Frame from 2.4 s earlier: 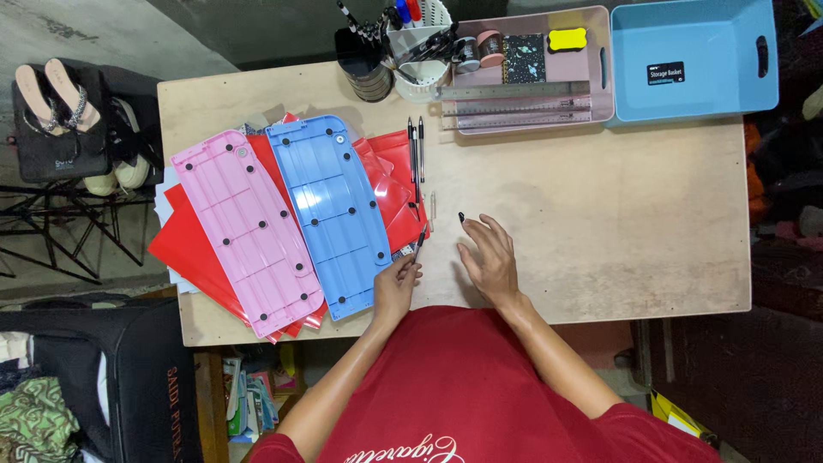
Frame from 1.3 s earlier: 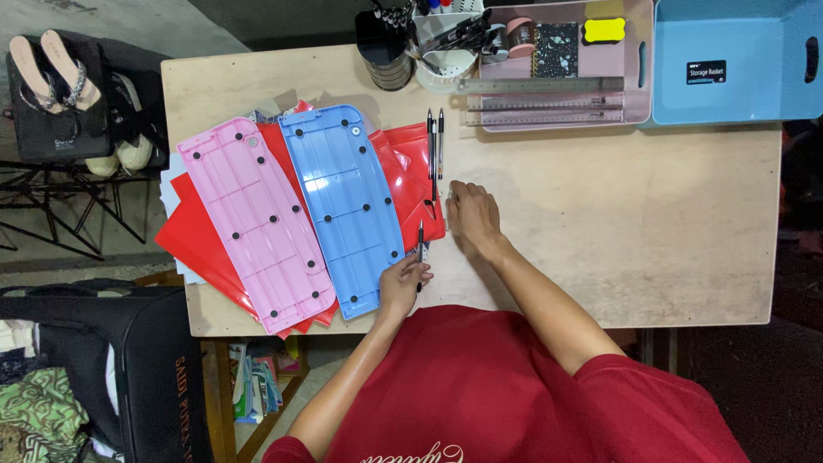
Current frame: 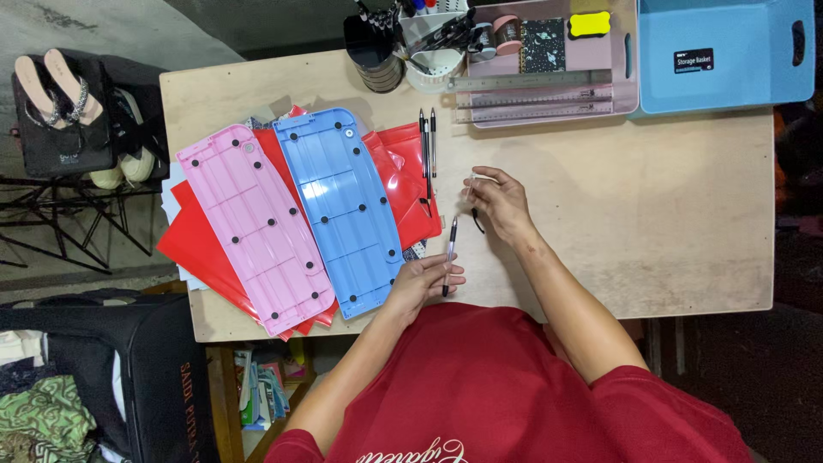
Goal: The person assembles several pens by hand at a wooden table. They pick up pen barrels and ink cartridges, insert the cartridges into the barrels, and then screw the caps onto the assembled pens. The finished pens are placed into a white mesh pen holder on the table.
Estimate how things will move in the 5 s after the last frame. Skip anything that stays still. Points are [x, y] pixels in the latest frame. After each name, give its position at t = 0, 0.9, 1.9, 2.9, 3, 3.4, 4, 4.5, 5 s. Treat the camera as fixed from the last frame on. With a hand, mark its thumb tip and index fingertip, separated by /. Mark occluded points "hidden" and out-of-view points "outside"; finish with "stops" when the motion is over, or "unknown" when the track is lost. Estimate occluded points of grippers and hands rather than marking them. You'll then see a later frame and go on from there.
clear pen with black grip: [450, 256] [453, 251] [433, 239] [439, 248] [439, 251] [438, 256] [432, 261] stops
clear plastic pen cap: [471, 185] [458, 201] [460, 216] [471, 248] [470, 250] [468, 251] [459, 259] stops
left hand: [446, 264]/[455, 258] [448, 256]/[458, 251] [429, 248]/[429, 235] [428, 253]/[434, 243] [428, 255]/[435, 245] [429, 262]/[438, 257] [425, 266]/[433, 255] [436, 269]/[438, 260] [437, 267]/[437, 259]
right hand: [477, 184]/[476, 172] [467, 195]/[459, 184] [465, 217]/[466, 205] [472, 253]/[472, 247] [473, 255]/[470, 248] [475, 256]/[469, 247] [462, 267]/[463, 256] [457, 270]/[458, 260] [459, 268]/[459, 244]

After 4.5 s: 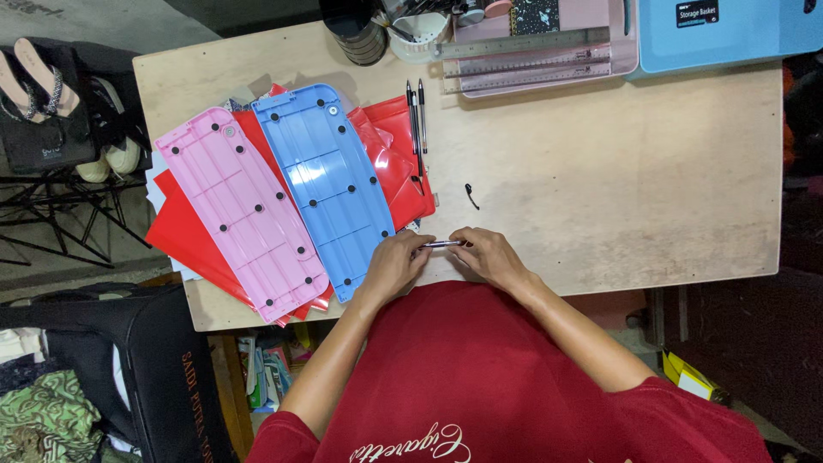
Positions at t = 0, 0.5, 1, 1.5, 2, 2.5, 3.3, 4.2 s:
clear pen with black grip: [424, 246] [421, 245] [410, 235] [410, 231] [415, 226] [436, 234] [446, 236] [447, 233]
black pen cap clip: [471, 197] [471, 197] [471, 197] [471, 197] [471, 191] [483, 180] [475, 195] [466, 202]
clear plastic pen cap: [451, 243] [446, 240] [431, 223] [418, 203] [420, 198] [448, 202] [463, 206] [461, 206]
left hand: [429, 250]/[431, 240] [430, 248]/[430, 238] [419, 237]/[418, 228] [411, 220]/[418, 221] [415, 215]/[422, 219] [436, 220]/[446, 222] [447, 224]/[460, 225] [448, 222]/[459, 218]
right hand: [451, 249]/[452, 238] [454, 247]/[452, 223] [480, 220]/[482, 205] [479, 208]/[482, 195] [466, 195]/[470, 184] [485, 176]/[483, 159] [483, 191]/[476, 174] [477, 200]/[473, 183]

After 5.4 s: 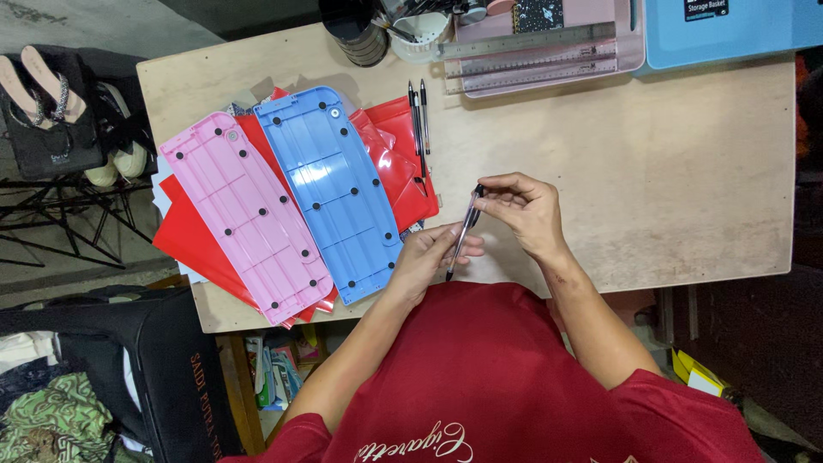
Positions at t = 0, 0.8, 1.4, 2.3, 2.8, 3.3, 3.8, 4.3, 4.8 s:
clear pen with black grip: [463, 235] [463, 225] [466, 218] [460, 164] [434, 98] outside [416, 1] outside outside
black pen cap clip: [477, 205] [476, 192] [483, 193] [482, 137] [446, 55] outside outside stops
clear plastic pen cap: [472, 206] [472, 196] [479, 197] [477, 142] [443, 67] hidden hidden hidden hidden
left hand: [452, 228]/[471, 224] [460, 240]/[473, 228] [457, 238]/[468, 229] [442, 178]/[448, 167] [424, 112]/[428, 98] outside [404, 8]/outside [404, 19]/outside [406, 18]/outside
right hand: [481, 203]/[482, 182] [473, 201]/[479, 174] [481, 197]/[490, 178] [489, 144]/[493, 117] [455, 64]/[457, 30] outside outside outside outside

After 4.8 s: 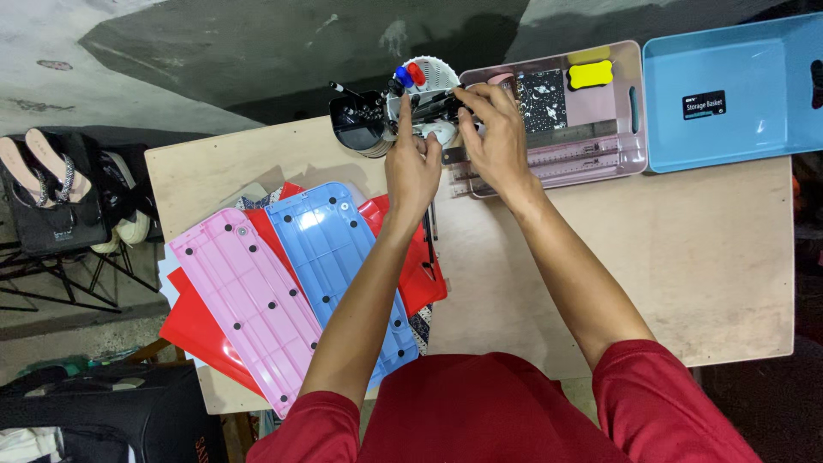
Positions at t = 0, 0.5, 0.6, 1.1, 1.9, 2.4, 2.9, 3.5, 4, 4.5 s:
left hand: [431, 138]/[398, 95] [422, 185]/[393, 146] [412, 205]/[386, 171] [403, 331]/[389, 302] [411, 379]/[402, 352] [393, 360]/[390, 335] [398, 291]/[401, 266] [415, 229]/[432, 204] [426, 223]/[442, 201] [430, 214]/[432, 206]
right hand: [461, 112]/[457, 90] [481, 179]/[487, 144] [485, 204]/[492, 171] [481, 328]/[490, 299] [488, 379]/[502, 354] [477, 358]/[493, 336] [465, 297]/[476, 280] [443, 254]/[451, 240] [447, 246]/[451, 234] [447, 238]/[450, 232]

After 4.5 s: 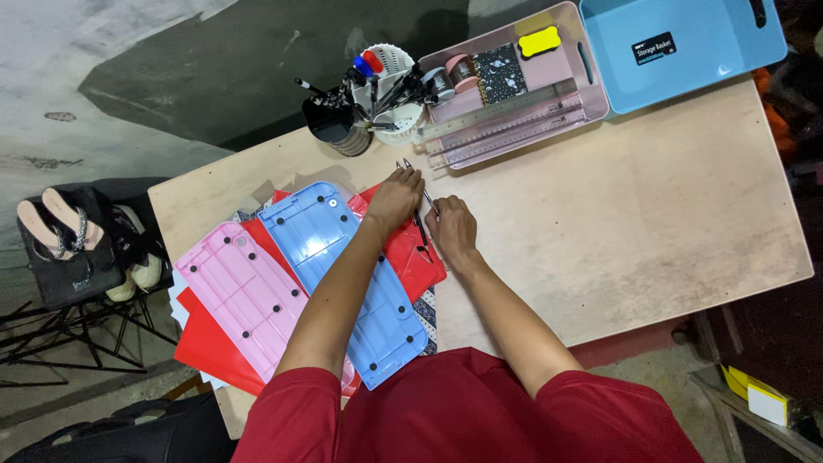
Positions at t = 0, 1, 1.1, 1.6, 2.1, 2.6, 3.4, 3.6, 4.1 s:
clear pen with black grip: [423, 190] [423, 202] [424, 208] [434, 278] [443, 328] [447, 329] [454, 327] [455, 304] [441, 294]
left hand: [414, 194]/[415, 187] [413, 207]/[412, 199] [412, 214]/[413, 203] [422, 296]/[426, 277] [429, 350]/[428, 338] [429, 358]/[428, 345] [430, 354]/[429, 339] [422, 336]/[394, 298] [441, 309]/[446, 294]
right hand: [433, 210]/[435, 205] [440, 214]/[443, 209] [443, 215]/[444, 208] [462, 287]/[462, 277] [473, 344]/[472, 335] [483, 346]/[482, 331] [493, 346]/[491, 339] [497, 336]/[497, 331] [471, 350]/[473, 344]

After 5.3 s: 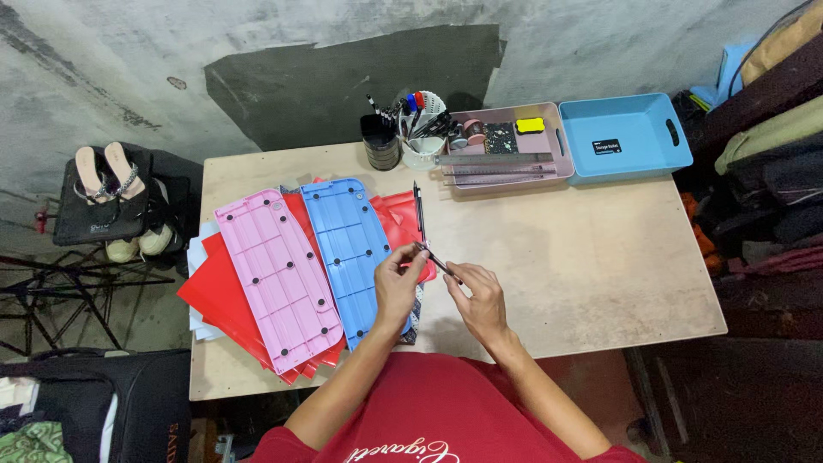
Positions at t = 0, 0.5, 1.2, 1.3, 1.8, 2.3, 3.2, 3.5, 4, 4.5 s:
clear pen with black grip: [438, 262] [418, 265] [430, 281] [433, 284] [430, 291] [422, 305] [399, 298] [398, 298] [399, 295] [409, 294]
left hand: [424, 254]/[424, 250] [410, 247]/[409, 241] [430, 277]/[431, 271] [433, 282]/[433, 276] [435, 292]/[435, 284] [418, 309]/[421, 301] [402, 301]/[403, 295] [399, 301]/[399, 295] [400, 298]/[401, 291] [412, 297]/[412, 289]
right hand: [448, 279]/[450, 265] [431, 303]/[427, 294] [454, 276]/[450, 269] [457, 270]/[453, 263] [447, 278]/[445, 270] [441, 310]/[438, 303] [441, 262]/[444, 254] [439, 261]/[442, 256] [440, 259]/[443, 253] [448, 273]/[445, 267]

